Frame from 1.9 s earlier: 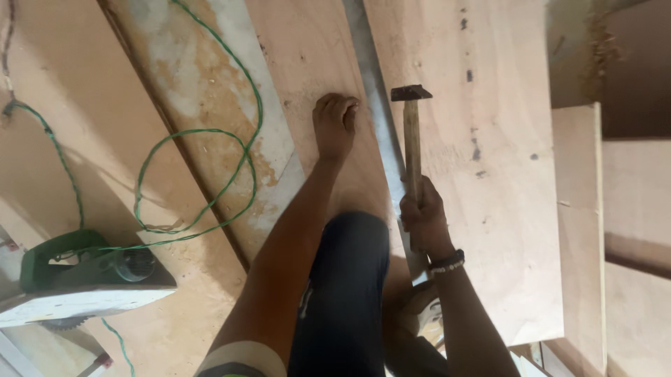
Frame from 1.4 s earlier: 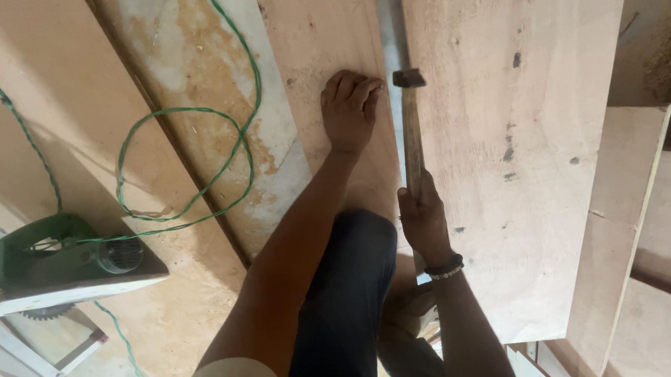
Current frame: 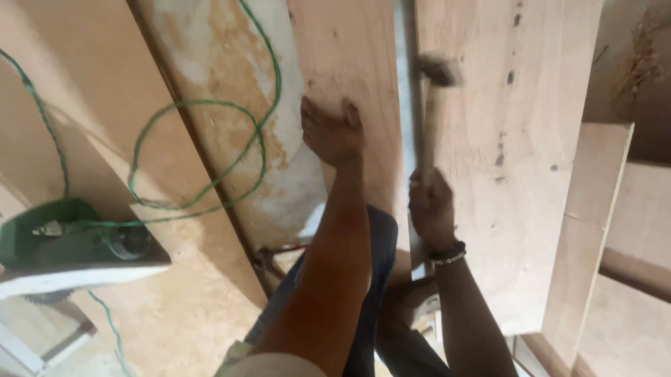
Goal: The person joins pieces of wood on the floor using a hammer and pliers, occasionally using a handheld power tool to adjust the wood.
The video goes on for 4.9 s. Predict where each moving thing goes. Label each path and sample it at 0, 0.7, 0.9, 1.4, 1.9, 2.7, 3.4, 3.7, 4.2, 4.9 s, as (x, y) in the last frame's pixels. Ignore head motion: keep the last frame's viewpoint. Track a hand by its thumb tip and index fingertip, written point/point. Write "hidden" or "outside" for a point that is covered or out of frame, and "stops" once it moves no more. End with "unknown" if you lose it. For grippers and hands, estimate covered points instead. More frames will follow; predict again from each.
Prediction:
wooden-handled hammer: (430, 120) (462, 153) (450, 148) (466, 164) (435, 146) (419, 128) (401, 112) (417, 120) (415, 124) (454, 177)
left hand: (349, 96)/(303, 96) (350, 96)/(304, 94) (350, 92)/(305, 90) (346, 83)/(336, 80) (370, 72)/(371, 63) (372, 63)/(376, 61) (371, 70)/(375, 67) (372, 102)/(358, 72) (374, 129)/(355, 92) (373, 127)/(354, 89)
right hand: (416, 182)/(412, 186) (428, 193)/(423, 193) (426, 190)/(422, 190) (436, 207)/(434, 201) (419, 193)/(414, 188) (408, 183)/(406, 171) (399, 168)/(397, 155) (403, 175)/(400, 173) (401, 168)/(398, 167) (405, 173)/(401, 177)

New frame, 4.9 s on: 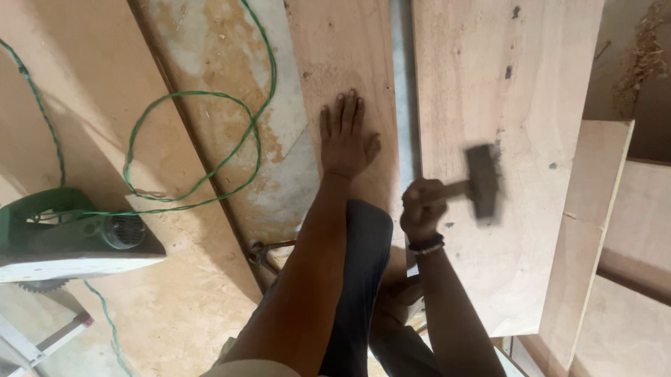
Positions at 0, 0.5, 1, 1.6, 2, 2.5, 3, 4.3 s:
wooden-handled hammer: (457, 190) (402, 130) (447, 174) (447, 149) (432, 156) (411, 138) (458, 160) (374, 196)
red-handled pliers: (266, 252) (266, 252) (266, 252) (266, 252) (266, 252) (266, 252) (266, 252) (192, 203)
left hand: (376, 137)/(358, 101) (378, 139)/(360, 101) (378, 138)/(362, 100) (379, 139)/(363, 103) (380, 140)/(364, 103) (377, 138)/(363, 101) (377, 121)/(358, 86) (200, 227)/(188, 223)
right hand: (408, 185)/(405, 189) (395, 176)/(396, 183) (405, 178)/(404, 183) (410, 183)/(406, 190) (400, 182)/(398, 189) (400, 185)/(399, 191) (420, 200)/(419, 204) (364, 226)/(373, 238)

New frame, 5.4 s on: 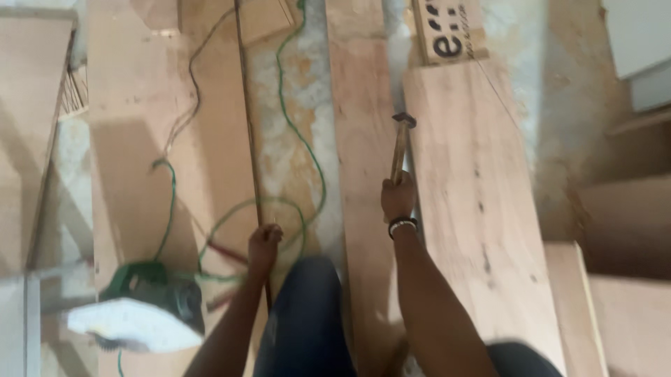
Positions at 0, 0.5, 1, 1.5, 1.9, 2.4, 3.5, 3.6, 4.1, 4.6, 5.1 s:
wooden-handled hammer: (401, 150) (365, 50) (370, 48) (371, 57) (375, 60) (388, 102) (423, 185) (427, 180) (422, 182) (438, 180) (431, 172)
printed paper packet of nails: hidden hidden outside (277, 3) (303, 120) (316, 126) (318, 150) stops
left hand: (276, 225)/(277, 226) (286, 72)/(282, 72) outside (272, 16)/(277, 21) (307, 137)/(315, 148) (322, 151)/(322, 149) (321, 175)/(317, 179) (323, 173)/(320, 176) (386, 211)/(385, 213) (370, 187)/(368, 183) (385, 148)/(381, 150)
right hand: (387, 179)/(395, 174) (365, 88)/(374, 71) (354, 79)/(370, 68) (354, 86)/(370, 76) (365, 93)/(377, 76) (384, 107)/(402, 87) (433, 221)/(432, 218) (435, 216)/(434, 212) (429, 214)/(430, 208) (447, 210)/(447, 205) (445, 210)/(440, 204)

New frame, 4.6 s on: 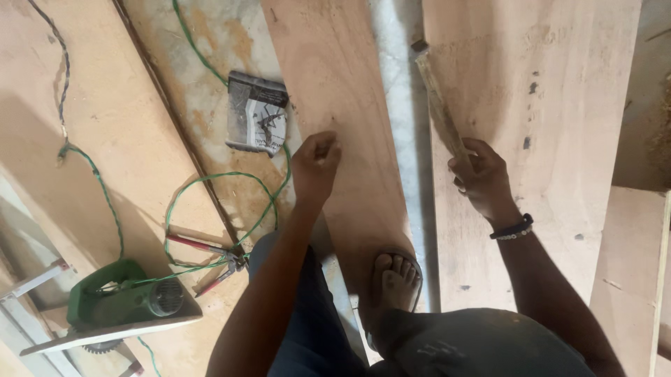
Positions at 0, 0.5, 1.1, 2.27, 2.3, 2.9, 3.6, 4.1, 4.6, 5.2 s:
wooden-handled hammer: (440, 107) (429, 104) (401, 95) (395, 96) (397, 92) (447, 67) (420, 82) (535, 95) (433, 102) (469, 57)
left hand: (336, 145)/(332, 136) (350, 68)/(345, 68) (353, 65)/(349, 68) (353, 66)/(350, 68) (352, 65)/(350, 68) (384, 128)/(339, 94) (386, 128)/(342, 94) (388, 124)/(344, 91) (391, 123)/(346, 87) (392, 119)/(345, 84)
right hand: (452, 162)/(453, 146) (448, 176)/(441, 161) (415, 166)/(412, 145) (419, 163)/(410, 136) (420, 162)/(411, 136) (428, 158)/(425, 150) (427, 158)/(426, 161) (452, 158)/(448, 158) (411, 161)/(414, 166) (453, 142)/(447, 143)

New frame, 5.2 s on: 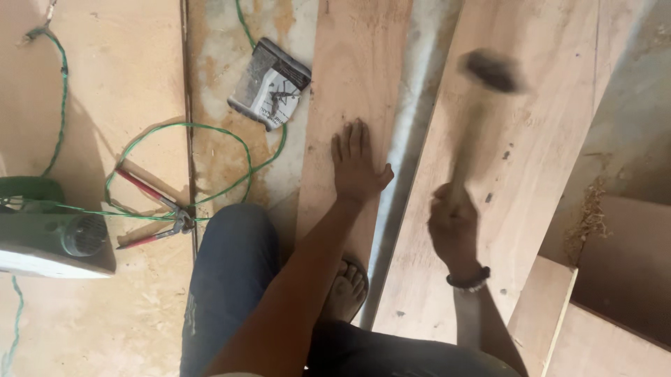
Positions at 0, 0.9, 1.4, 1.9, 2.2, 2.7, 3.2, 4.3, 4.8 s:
wooden-handled hammer: (471, 134) (551, 144) (523, 208) (457, 150) (423, 156) (387, 165) (386, 161) (426, 76) (427, 39)
left hand: (389, 166)/(361, 123) (387, 169)/(359, 128) (388, 170)/(359, 129) (387, 168)/(358, 127) (389, 168)/(360, 127) (277, 105)/(267, 97) (269, 98)/(265, 101) (389, 13)/(389, 6) (391, 9)/(390, 7)
right hand: (441, 198)/(436, 198) (459, 203)/(456, 198) (439, 201)/(438, 197) (431, 195)/(423, 201) (407, 212)/(406, 212) (381, 221)/(379, 221) (379, 218)/(378, 216) (418, 145)/(411, 130) (419, 109)/(414, 95)

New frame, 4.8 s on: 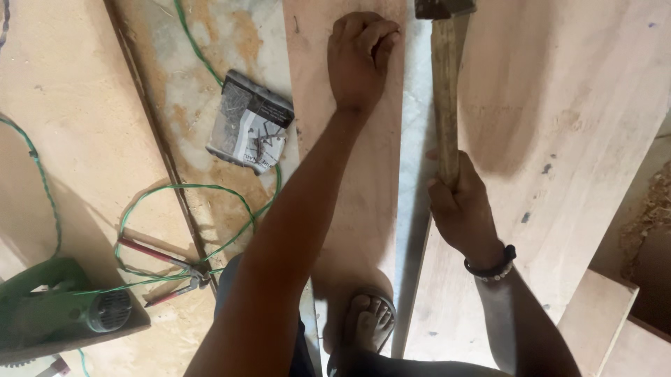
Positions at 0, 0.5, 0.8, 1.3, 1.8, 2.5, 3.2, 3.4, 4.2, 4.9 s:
wooden-handled hammer: (446, 84) (430, 85) (592, 91) outside (562, 201) (521, 123) (406, 125) (664, 168) (393, 132) outside
left hand: (393, 33)/(392, 30) (393, 30)/(391, 26) (404, 62)/(371, 10) (389, 201)/(368, 171) (388, 201)/(366, 170) (390, 199)/(369, 168) (385, 195)/(364, 165) (386, 196)/(365, 166) (388, 192)/(370, 160) (348, 46)/(280, 33)
right hand: (438, 182)/(430, 160) (432, 174)/(422, 157) (503, 199)/(500, 173) (500, 226)/(492, 230) (445, 208)/(441, 206) (456, 222)/(452, 221) (409, 200)/(402, 195) (480, 241)/(470, 231) (401, 227)/(397, 220) (640, 98)/outside

